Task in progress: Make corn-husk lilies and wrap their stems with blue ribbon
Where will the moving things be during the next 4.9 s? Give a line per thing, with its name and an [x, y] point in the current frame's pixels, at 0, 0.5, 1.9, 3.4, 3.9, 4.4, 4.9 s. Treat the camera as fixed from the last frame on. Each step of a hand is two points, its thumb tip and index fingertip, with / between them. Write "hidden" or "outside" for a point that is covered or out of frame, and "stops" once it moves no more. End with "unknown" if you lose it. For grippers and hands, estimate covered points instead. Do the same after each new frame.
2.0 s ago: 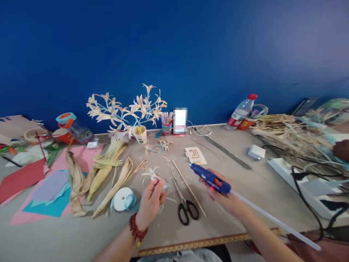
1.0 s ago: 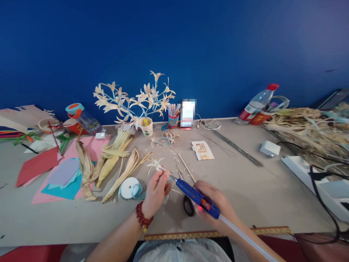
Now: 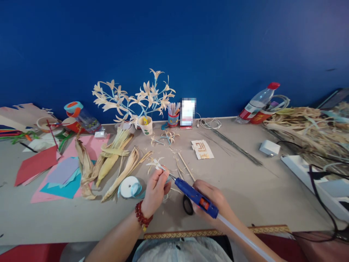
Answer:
blue hot glue gun: [197, 199] [199, 199] [197, 202] [214, 166] stops
light blue ribbon: [136, 189] [136, 189] [136, 189] [136, 189] [167, 183] [167, 187] [171, 186]
right hand: [193, 202]/[197, 201] [194, 203]/[199, 201] [197, 200]/[198, 201] [188, 184]/[183, 183] [174, 187]/[167, 187] [172, 188]/[168, 186] [177, 190]/[172, 190]

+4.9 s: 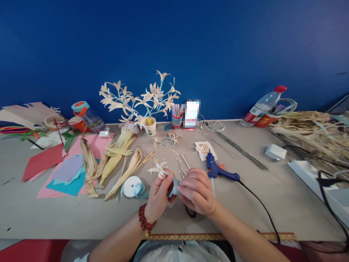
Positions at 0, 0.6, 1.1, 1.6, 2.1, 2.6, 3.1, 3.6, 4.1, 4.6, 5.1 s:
light blue ribbon: [175, 188] [179, 182] [176, 184] stops
left hand: [171, 176]/[172, 184] [173, 178]/[172, 192] [171, 177]/[172, 191] [171, 175]/[170, 189] [170, 176]/[170, 189] [171, 175]/[171, 189] [171, 175]/[170, 189] [171, 176]/[170, 190] [171, 176]/[170, 190] [171, 176]/[171, 189] [171, 176]/[173, 188]
right hand: [182, 192]/[176, 191] [184, 175]/[186, 177] [179, 176]/[182, 181] [179, 177]/[182, 182] [178, 179]/[181, 182] [178, 178]/[181, 181] [179, 179]/[181, 181] [178, 181]/[181, 182] stops

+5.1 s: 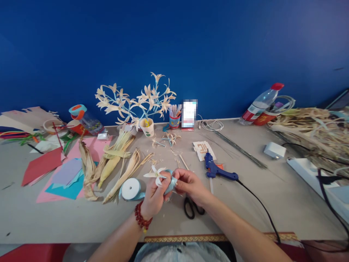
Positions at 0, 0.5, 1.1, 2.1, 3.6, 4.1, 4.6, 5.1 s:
corn-husk lily with stem: [156, 175] [155, 174] [160, 178] [158, 192] [156, 180] [155, 178] [158, 180] [160, 179]
light blue ribbon: [172, 184] [173, 182] [178, 184] [178, 194] [173, 193] [171, 194] [176, 187] [177, 184]
left hand: [167, 177]/[170, 189] [166, 177]/[167, 187] [170, 181]/[169, 194] [171, 188]/[173, 193] [170, 182]/[173, 184] [169, 179]/[172, 182] [172, 182]/[176, 186] [173, 182]/[176, 185]
right hand: [173, 183]/[178, 183] [177, 177]/[175, 176] [177, 186]/[177, 182] [177, 190]/[180, 170] [181, 187]/[188, 168] [182, 186]/[181, 176] [183, 181]/[186, 163] [179, 177]/[182, 162]

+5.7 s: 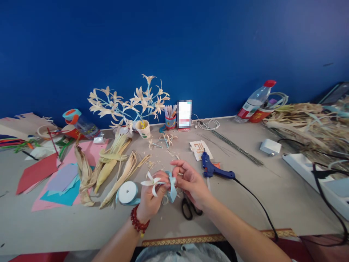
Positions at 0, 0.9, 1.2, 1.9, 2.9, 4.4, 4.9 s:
corn-husk lily with stem: [153, 182] [150, 181] [151, 193] [149, 198] [148, 189] [140, 182] [132, 179]
light blue ribbon: [173, 186] [175, 185] [170, 194] [168, 196] [166, 192] [160, 185] [156, 187]
left hand: [168, 183]/[170, 187] [166, 183]/[167, 183] [165, 188]/[169, 187] [164, 193]/[168, 190] [162, 186]/[165, 185] [153, 178]/[155, 177] [147, 174]/[149, 173]
right hand: [173, 179]/[173, 165] [179, 176]/[182, 158] [186, 170]/[189, 156] [177, 184]/[179, 183] [181, 166]/[180, 164] unknown

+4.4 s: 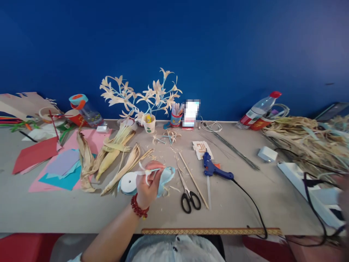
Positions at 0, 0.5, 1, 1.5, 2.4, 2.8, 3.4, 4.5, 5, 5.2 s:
corn-husk lily with stem: [147, 172] [141, 168] [147, 173] [155, 186] [173, 168] [173, 172] [163, 179] [160, 167] [178, 185] [182, 190]
light blue ribbon: [166, 177] [163, 178] [168, 176] [174, 193] [180, 176] [177, 180] [174, 184] [169, 178] [167, 177] [161, 189]
black-handled scissors: [188, 194] [188, 194] [188, 194] [188, 194] [188, 194] [188, 194] [187, 196] [199, 225] [197, 227] [201, 233]
left hand: [160, 170]/[162, 169] [155, 165]/[157, 165] [162, 171]/[164, 172] [172, 186]/[177, 186] [183, 183]/[181, 185] [180, 186]/[177, 189] [170, 190]/[168, 193] [168, 180]/[167, 180] [185, 191]/[181, 187] [188, 200]/[185, 193]

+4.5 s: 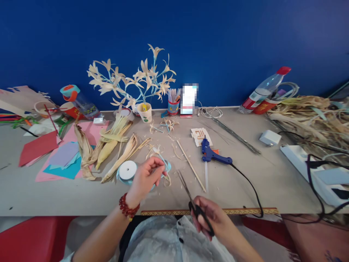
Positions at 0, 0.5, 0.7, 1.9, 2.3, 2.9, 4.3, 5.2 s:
corn-husk lily with stem: [155, 154] [174, 170] [179, 175] [175, 174] [173, 165] [173, 156] [170, 152] [172, 150]
light blue ribbon: [165, 164] [163, 164] [158, 175] [157, 174] [156, 168] [141, 179] stops
black-handled scissors: [194, 206] [192, 207] [197, 213] [193, 200] [193, 190] [192, 184] stops
left hand: [164, 165]/[163, 166] [181, 176]/[178, 172] [185, 185]/[182, 178] [182, 183]/[179, 170] [182, 174]/[177, 159] [182, 168]/[176, 153] [179, 164]/[177, 168] [179, 162]/[177, 164]
right hand: [195, 213]/[197, 214] [196, 212]/[194, 220] [200, 218]/[198, 228] [193, 202]/[198, 217] [193, 191]/[196, 206] [193, 188]/[197, 197] [189, 186]/[195, 193] [189, 187]/[194, 194]

